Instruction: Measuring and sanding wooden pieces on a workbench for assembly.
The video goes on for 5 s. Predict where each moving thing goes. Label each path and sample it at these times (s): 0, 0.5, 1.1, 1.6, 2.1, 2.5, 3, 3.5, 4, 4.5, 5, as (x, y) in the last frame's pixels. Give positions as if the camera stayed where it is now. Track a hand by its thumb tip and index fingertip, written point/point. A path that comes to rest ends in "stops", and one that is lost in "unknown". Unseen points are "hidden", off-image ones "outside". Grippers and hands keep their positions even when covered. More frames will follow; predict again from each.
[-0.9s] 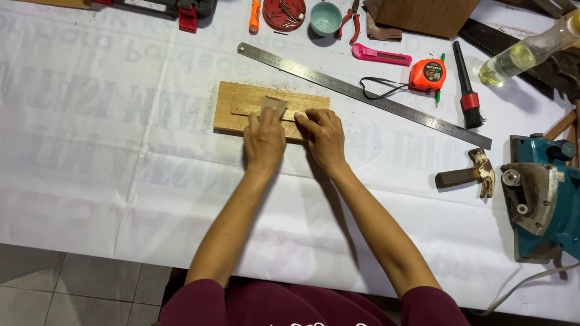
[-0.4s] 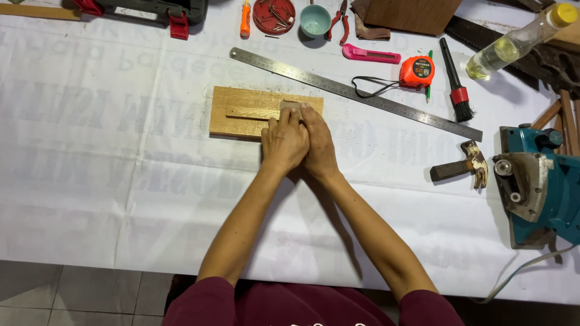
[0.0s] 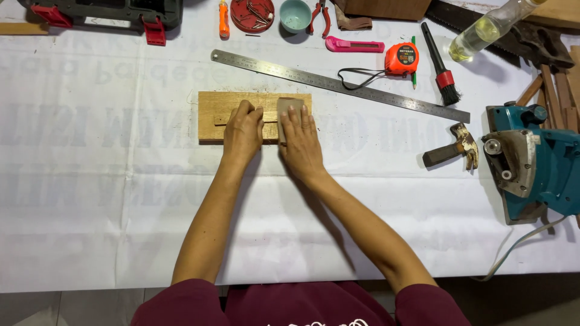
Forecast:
folded sandpaper: (289, 114) (308, 114) (280, 116) (306, 111) (288, 111) (269, 113) (270, 119) (246, 111) (229, 106) (211, 108) (223, 111)
thin wooden strip: (263, 118) (263, 120) (267, 123) (266, 122) (266, 121) (259, 119) (259, 117) (261, 119) (253, 116) (247, 116) (251, 118)
left hand: (262, 121)/(262, 113) (262, 122)/(262, 116) (260, 120)/(261, 121) (266, 123)/(262, 122) (265, 120)/(261, 119) (265, 110)/(256, 116) (262, 113)/(253, 112) (257, 127)/(240, 105) (236, 125)/(227, 109) (217, 121)/(213, 114) (231, 123)/(229, 124)
right hand: (277, 140)/(283, 113) (302, 134)/(302, 114) (279, 135)/(276, 119) (297, 127)/(295, 113) (287, 127)/(286, 111) (271, 141)/(269, 111) (291, 142)/(280, 110) (281, 130)/(271, 114) (280, 131)/(266, 115) (274, 129)/(264, 114) (277, 132)/(268, 120)

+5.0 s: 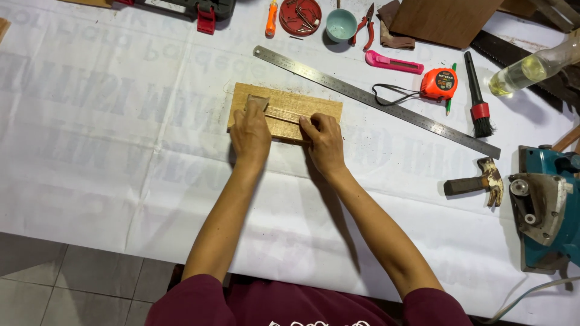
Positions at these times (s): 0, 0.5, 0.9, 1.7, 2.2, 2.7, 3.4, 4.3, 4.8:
folded sandpaper: (257, 105) (296, 110) (302, 113) (317, 125) (303, 122) (323, 126) (302, 129) (357, 136) (387, 148)
thin wooden strip: (285, 115) (285, 111) (287, 117) (291, 122) (291, 123) (292, 124) (290, 129) (288, 134) (288, 134)
left hand: (263, 117)/(262, 118) (290, 121)/(291, 116) (305, 125)/(304, 123) (279, 124)/(289, 114) (282, 126)/(289, 117) (288, 126)/(291, 120) (285, 129)/(289, 122) (337, 143)/(344, 130) (366, 154)/(377, 143)
right hand: (307, 132)/(300, 120) (302, 134)/(300, 119) (311, 127)/(314, 112) (319, 143)/(316, 116) (311, 145)/(301, 115) (325, 151)/(316, 118) (305, 148)/(298, 121) (350, 158)/(347, 133) (373, 171)/(377, 145)

